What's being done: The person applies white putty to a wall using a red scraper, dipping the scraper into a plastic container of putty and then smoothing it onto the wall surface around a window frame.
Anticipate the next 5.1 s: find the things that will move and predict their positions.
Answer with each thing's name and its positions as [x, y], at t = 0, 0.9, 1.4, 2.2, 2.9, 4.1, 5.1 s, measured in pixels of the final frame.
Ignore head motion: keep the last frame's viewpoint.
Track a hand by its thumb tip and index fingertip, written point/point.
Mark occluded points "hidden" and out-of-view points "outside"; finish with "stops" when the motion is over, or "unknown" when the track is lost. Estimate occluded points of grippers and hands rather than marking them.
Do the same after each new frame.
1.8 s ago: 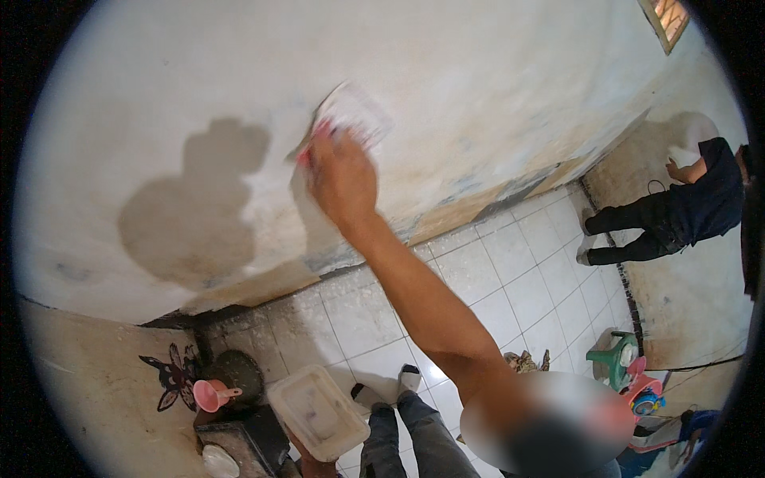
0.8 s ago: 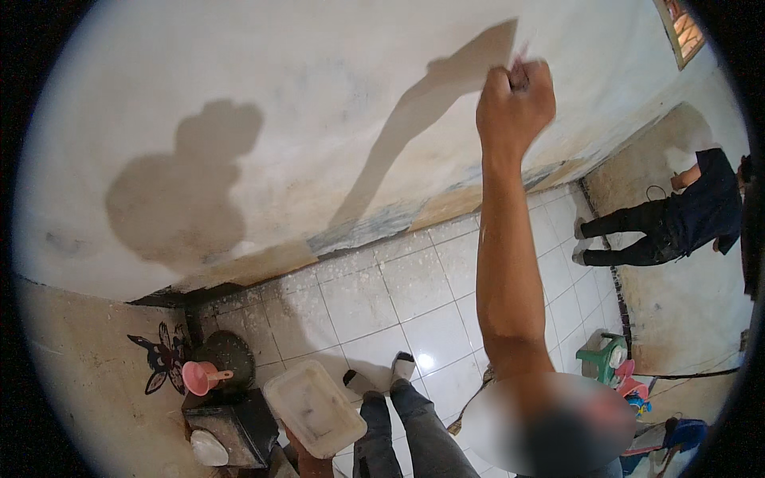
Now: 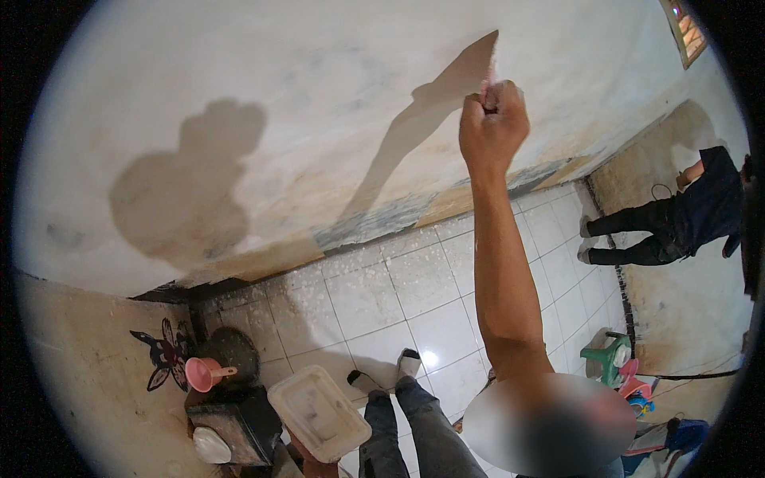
red plastic putty scraper: [491, 74] [341, 170] [357, 199] [438, 329] [579, 283] [450, 359] [470, 376]
rectangular plastic putty container: [318, 413] [310, 416] [316, 410] [316, 408] [374, 408] hidden [422, 359]
left hand: [283, 420]/[298, 394] [280, 423]/[294, 399] [281, 417]/[296, 393] [265, 418]/[295, 387] [281, 420]/[334, 364] unknown
right hand: [468, 98]/[474, 103] [342, 186]/[349, 188] [355, 214]/[355, 198] [425, 349]/[421, 332] [618, 283]/[619, 269] [511, 313]/[492, 309] [509, 341]/[501, 334]

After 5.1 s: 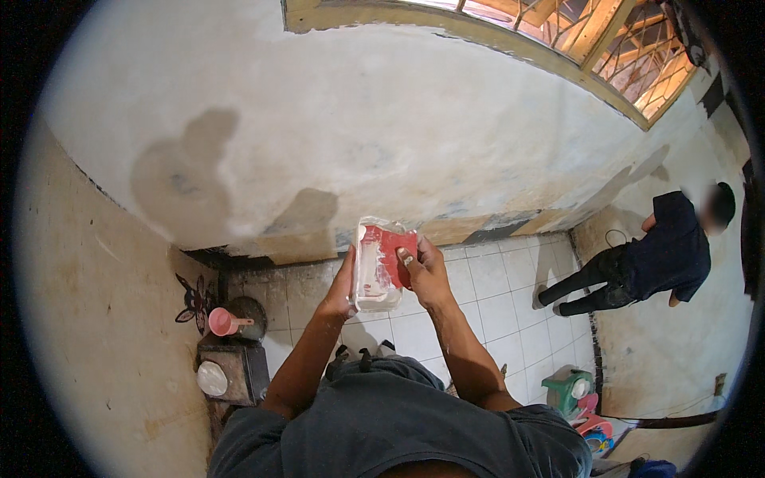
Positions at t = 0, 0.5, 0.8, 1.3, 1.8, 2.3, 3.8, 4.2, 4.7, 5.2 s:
red plastic putty scraper: [388, 258] [398, 267] [416, 248] [505, 121] [493, 120] [530, 95] [529, 91] [551, 93] [543, 98] [545, 109]
rectangular plastic putty container: [378, 264] [369, 271] [363, 274] [330, 267] [321, 265] [325, 268] [337, 273] [340, 279] [341, 283] [332, 278]
left hand: [352, 244]/[383, 243] [349, 252]/[377, 251] [337, 258]/[363, 255] [297, 259]/[321, 245] [288, 260]/[308, 243] [294, 261]/[315, 243] [306, 271]/[323, 252] [313, 277]/[329, 261] [313, 289]/[331, 268] [309, 287]/[325, 267]
right hand: [401, 249]/[399, 246] [416, 269]/[415, 261] [426, 256]/[424, 246] [493, 124]/[498, 125] [487, 126]/[489, 125] [531, 101]/[534, 102] [521, 111]/[522, 110] [540, 112]/[545, 113] [533, 118]/[536, 118] [539, 125]/[541, 123]

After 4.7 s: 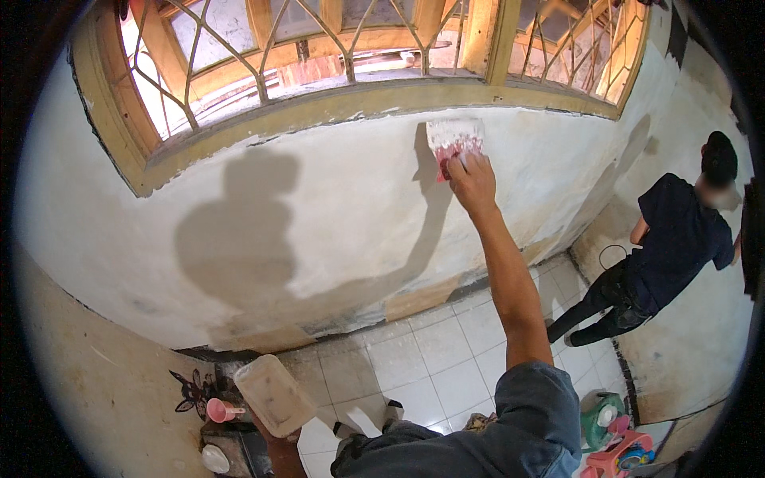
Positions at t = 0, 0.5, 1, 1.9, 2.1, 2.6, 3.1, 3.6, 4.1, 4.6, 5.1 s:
red plastic putty scraper: [455, 142] [467, 154] [520, 136] [385, 150] [381, 210] [432, 137] [344, 196] [356, 220] [347, 157] [291, 169] [406, 170]
rectangular plastic putty container: [275, 394] [272, 387] [267, 394] [260, 406] [262, 404] [254, 415] [263, 409] [264, 407] [258, 412] [256, 421] [244, 415]
right hand: [449, 173]/[450, 174] [465, 176]/[466, 173] [517, 149]/[520, 148] [384, 185]/[382, 181] [385, 226]/[382, 223] [423, 140]/[429, 137] [344, 226]/[337, 219] [355, 239]/[355, 237] [337, 173]/[344, 169] [299, 203]/[293, 198] [394, 187]/[401, 191]

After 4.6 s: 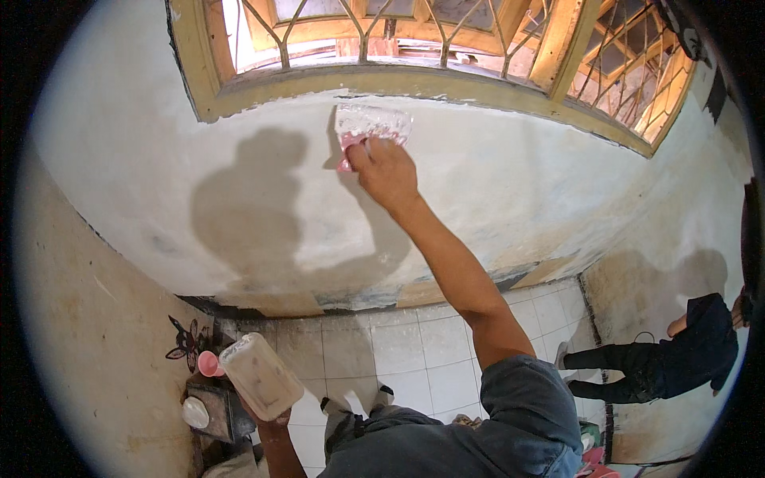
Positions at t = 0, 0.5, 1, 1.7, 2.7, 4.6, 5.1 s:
red plastic putty scraper: [371, 130] [475, 157] [310, 153] [447, 159] [323, 244] [333, 142] [328, 172]
rectangular plastic putty container: [261, 375] [255, 365] [218, 352] [219, 349] [221, 348] [263, 323] [259, 326]
left hand: [262, 379]/[251, 362] [226, 369]/[243, 348] [192, 361]/[207, 337] [199, 362]/[212, 335] [199, 351]/[214, 330] [233, 323]/[256, 308] [230, 327]/[251, 308]
right hand: [370, 163]/[367, 157] [461, 169]/[467, 174] [311, 180]/[315, 174] [428, 169]/[434, 174] [339, 257]/[337, 251] [331, 173]/[321, 171] [329, 204]/[323, 198]

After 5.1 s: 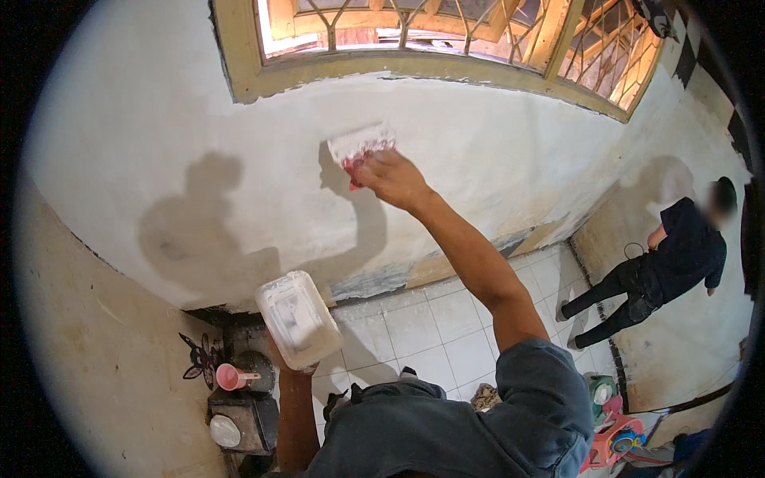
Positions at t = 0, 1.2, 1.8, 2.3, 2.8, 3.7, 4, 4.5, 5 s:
red plastic putty scraper: [362, 149] [377, 130] [424, 155] [433, 109] [446, 139] [499, 115] [327, 186] [337, 232] [350, 254]
rectangular plastic putty container: [298, 319] [309, 318] [306, 320] [305, 323] [304, 325] hidden hidden [314, 294] [321, 275]
right hand: [366, 180]/[359, 175] [372, 161]/[370, 157] [425, 178]/[418, 171] [437, 136]/[438, 137] [449, 164]/[451, 164] [495, 120]/[502, 131] [342, 202]/[335, 187] [357, 225]/[353, 219] [366, 255]/[369, 253]

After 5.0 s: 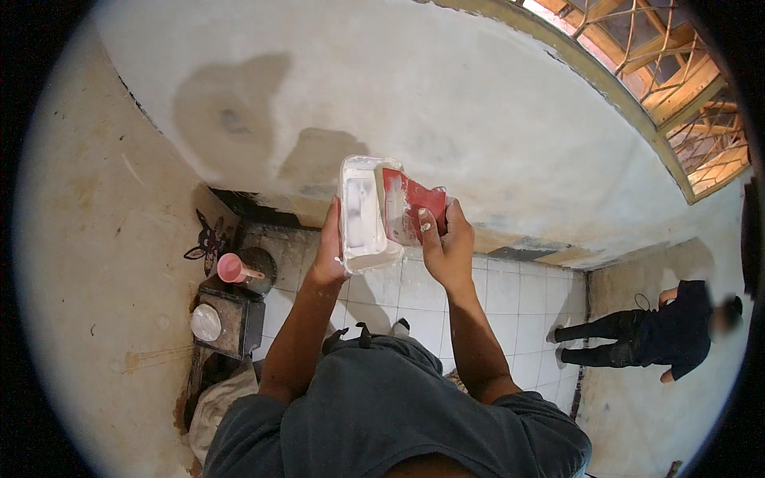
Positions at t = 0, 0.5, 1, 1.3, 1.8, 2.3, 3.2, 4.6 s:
red plastic putty scraper: [410, 206] [406, 209] [414, 225] [412, 229] [412, 228] [409, 230] [438, 187] [445, 113]
rectangular plastic putty container: [371, 214] [375, 219] [376, 214] [378, 217] [379, 216] [385, 225] [354, 210] [256, 208]
left hand: [333, 198]/[367, 189] [342, 197]/[379, 194] [348, 193]/[387, 190] [351, 197]/[385, 193] [353, 198]/[389, 193] [355, 209]/[386, 204] [327, 198]/[352, 188] [229, 204]/[249, 190]
right hand: [426, 214]/[429, 212] [424, 213]/[433, 208] [427, 227]/[428, 223] [424, 230]/[425, 227] [426, 230]/[425, 228] [425, 230]/[422, 224] [437, 198]/[438, 194] [437, 119]/[452, 112]

